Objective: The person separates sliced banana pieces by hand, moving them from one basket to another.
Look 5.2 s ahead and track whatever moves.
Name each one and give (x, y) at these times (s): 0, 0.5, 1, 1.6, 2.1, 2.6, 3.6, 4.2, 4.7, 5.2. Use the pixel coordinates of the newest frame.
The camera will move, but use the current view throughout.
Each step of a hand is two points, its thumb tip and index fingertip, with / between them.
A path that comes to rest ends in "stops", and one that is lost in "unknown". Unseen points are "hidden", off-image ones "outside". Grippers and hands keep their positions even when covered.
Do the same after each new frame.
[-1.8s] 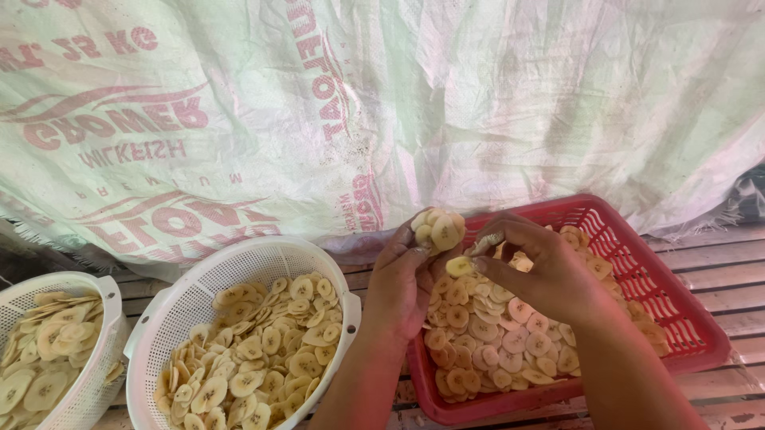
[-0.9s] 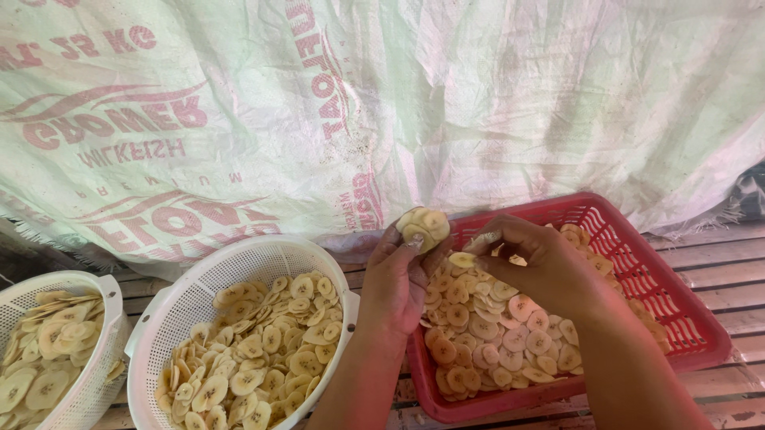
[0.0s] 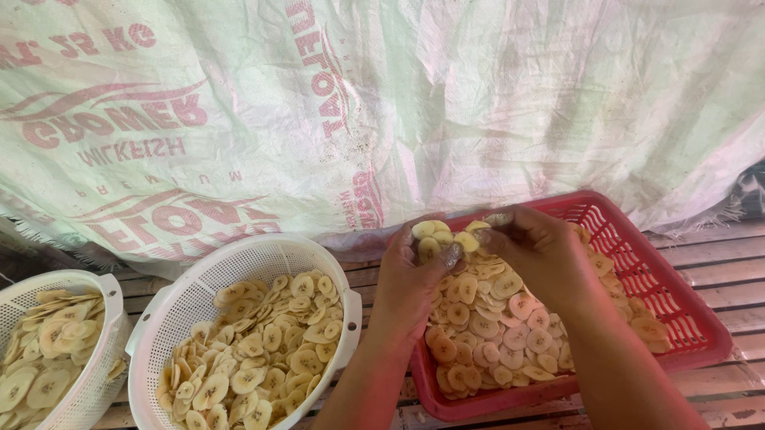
small clump of banana slices: (434, 238) (418, 232) (431, 232) (442, 230) (428, 228) (440, 235) (448, 247) (428, 230) (436, 229) (454, 235)
left hand: (455, 246)/(447, 221) (440, 241)/(428, 216) (423, 243)/(430, 211) (436, 246)/(445, 212) (423, 234)/(428, 213) (437, 237)/(442, 223) (439, 243)/(454, 236) (414, 231)/(428, 221) (427, 235)/(434, 224) (442, 246)/(444, 231)
right hand: (486, 238)/(486, 234) (482, 248)/(472, 231) (486, 263)/(488, 254) (467, 264)/(469, 244) (467, 267)/(462, 241) (473, 267)/(473, 248) (485, 245)/(482, 231) (483, 253)/(481, 251) (464, 254)/(465, 241) (477, 243)/(470, 230)

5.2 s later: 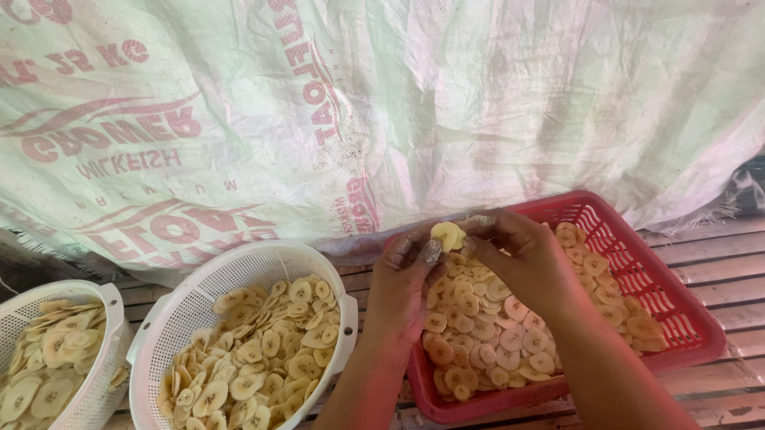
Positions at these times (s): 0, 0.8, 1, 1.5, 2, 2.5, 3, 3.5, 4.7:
large clump of banana slices: hidden hidden hidden hidden (325, 293) (329, 244) (420, 258) (417, 275) (414, 270)
white plastic colander: (241, 344) (241, 344) (241, 344) (246, 339) (258, 341) (240, 344) stops
left hand: (435, 247)/(437, 232) (433, 267)/(442, 235) (307, 248)/(308, 237) (313, 296)/(310, 276) (331, 300)/(332, 282) (322, 244)/(323, 227) (413, 259)/(415, 239) (425, 272)/(427, 254) (411, 270)/(413, 253)
right hand: (470, 244)/(463, 231) (496, 220)/(493, 209) (496, 217)/(493, 210) (487, 218)/(482, 206) (486, 225)/(483, 218) (447, 252)/(440, 237) (443, 263)/(438, 230) (443, 276)/(429, 251) (478, 239)/(490, 235)

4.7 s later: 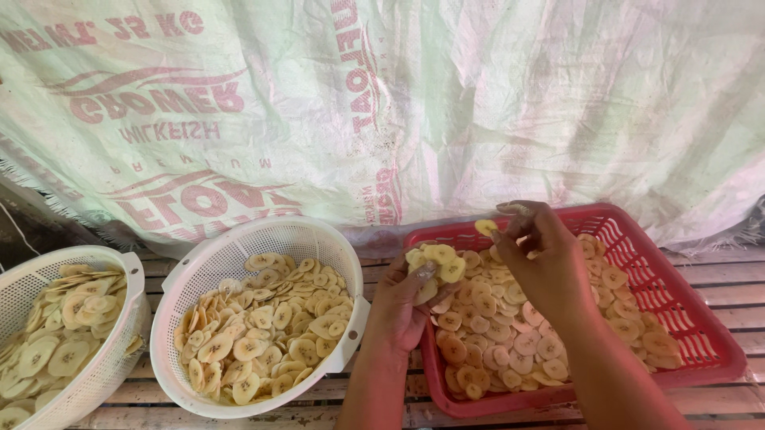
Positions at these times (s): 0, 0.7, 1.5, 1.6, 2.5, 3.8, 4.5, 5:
large clump of banana slices: (434, 264) (438, 266) (434, 263) (430, 262) (429, 260) (443, 275) (450, 279) (453, 290)
left hand: (431, 264)/(434, 248) (438, 266)/(436, 248) (434, 263)/(433, 248) (428, 260)/(425, 245) (431, 261)/(428, 245) (454, 272)/(459, 252) (462, 283)/(471, 267) (466, 292)/(469, 273)
right hand: (501, 239)/(512, 236) (481, 247)/(473, 231) (501, 230)/(501, 223) (505, 228)/(501, 224) (492, 239)/(488, 230) (469, 278)/(443, 252) (470, 282)/(451, 257) (469, 287)/(461, 266)

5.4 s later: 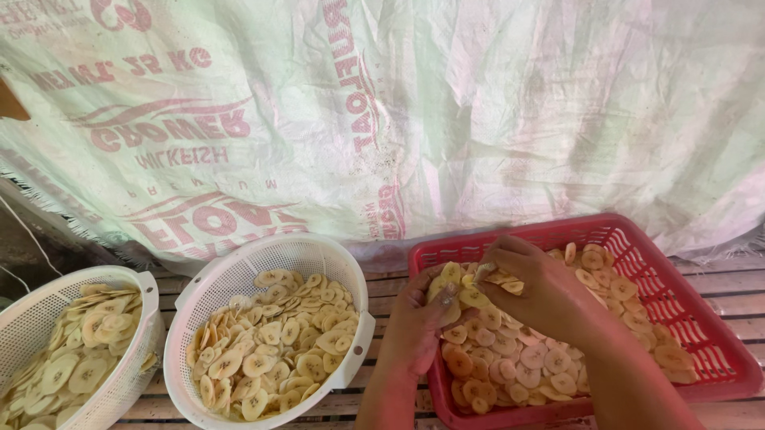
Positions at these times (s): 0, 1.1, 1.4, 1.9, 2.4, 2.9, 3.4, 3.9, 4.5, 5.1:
large clump of banana slices: (451, 289) (437, 282) (439, 279) (443, 291) (454, 291) (467, 296) (443, 284) (450, 282) (459, 290) (439, 281)
left hand: (452, 284)/(458, 270) (425, 270)/(429, 262) (427, 274)/(431, 265) (438, 277)/(443, 272) (434, 281)/(448, 270) (465, 300)/(466, 272) (438, 276)/(448, 269) (442, 278)/(449, 269) (474, 295)/(476, 281) (430, 270)/(438, 267)
right hand: (481, 286)/(483, 263) (495, 255)/(494, 244) (492, 260)/(493, 248) (469, 287)/(463, 256) (498, 255)/(507, 241) (478, 270)/(478, 260) (472, 280)/(465, 255) (489, 259)/(496, 254) (471, 284)/(463, 266) (471, 279)/(465, 269)

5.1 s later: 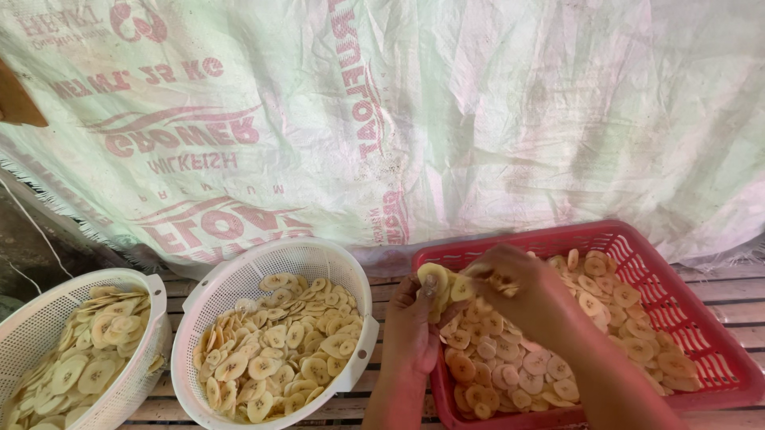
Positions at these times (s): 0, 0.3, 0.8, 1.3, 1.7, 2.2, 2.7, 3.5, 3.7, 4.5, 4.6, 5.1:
large clump of banana slices: (441, 287) (434, 287) (442, 286) (439, 290) (421, 284) (435, 282) (463, 301) (455, 302) (455, 297) (458, 296) (458, 294) (447, 303)
left hand: (433, 275)/(440, 273) (428, 276)/(435, 270) (428, 276)/(441, 271) (426, 276)/(441, 268) (394, 275)/(416, 263) (419, 283)/(432, 266) (435, 280)/(460, 267) (451, 309)/(444, 259) (446, 311)/(440, 257) (447, 311)/(443, 256) (443, 312)/(440, 255) (446, 318)/(438, 255)
right hand: (472, 285)/(467, 275) (464, 298)/(462, 273) (499, 255)/(496, 253) (468, 284)/(465, 268) (476, 367)/(466, 350) (454, 317)/(444, 306) (487, 271)/(493, 259) (460, 302)/(454, 277) (468, 303)/(459, 267) (484, 268)/(480, 251) (494, 259)/(486, 242) (463, 306)/(445, 279)

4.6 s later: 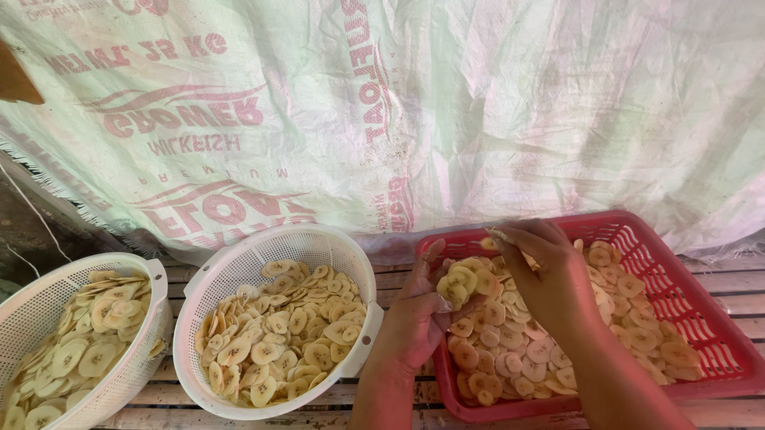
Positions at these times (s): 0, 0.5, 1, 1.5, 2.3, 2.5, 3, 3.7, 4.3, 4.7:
large clump of banana slices: (464, 282) (453, 291) (448, 276) (452, 277) (441, 265) (445, 268) stops
left hand: (449, 300)/(445, 243) (451, 306)/(442, 243) (452, 290)/(431, 239) (441, 282)/(441, 244) (430, 271)/(425, 239) (445, 275)/(434, 242) (448, 274)/(436, 241) (454, 276)/(437, 244) (465, 285)/(440, 243) (462, 283)/(438, 244)
right hand: (501, 247)/(493, 229) (470, 294)/(451, 267) (467, 299)/(464, 273) (468, 307)/(470, 283) (466, 354)/(451, 327) (481, 283)/(471, 256) (474, 286)/(473, 260) (507, 254)/(501, 240) (483, 273)/(482, 260) (496, 264)/(492, 248)

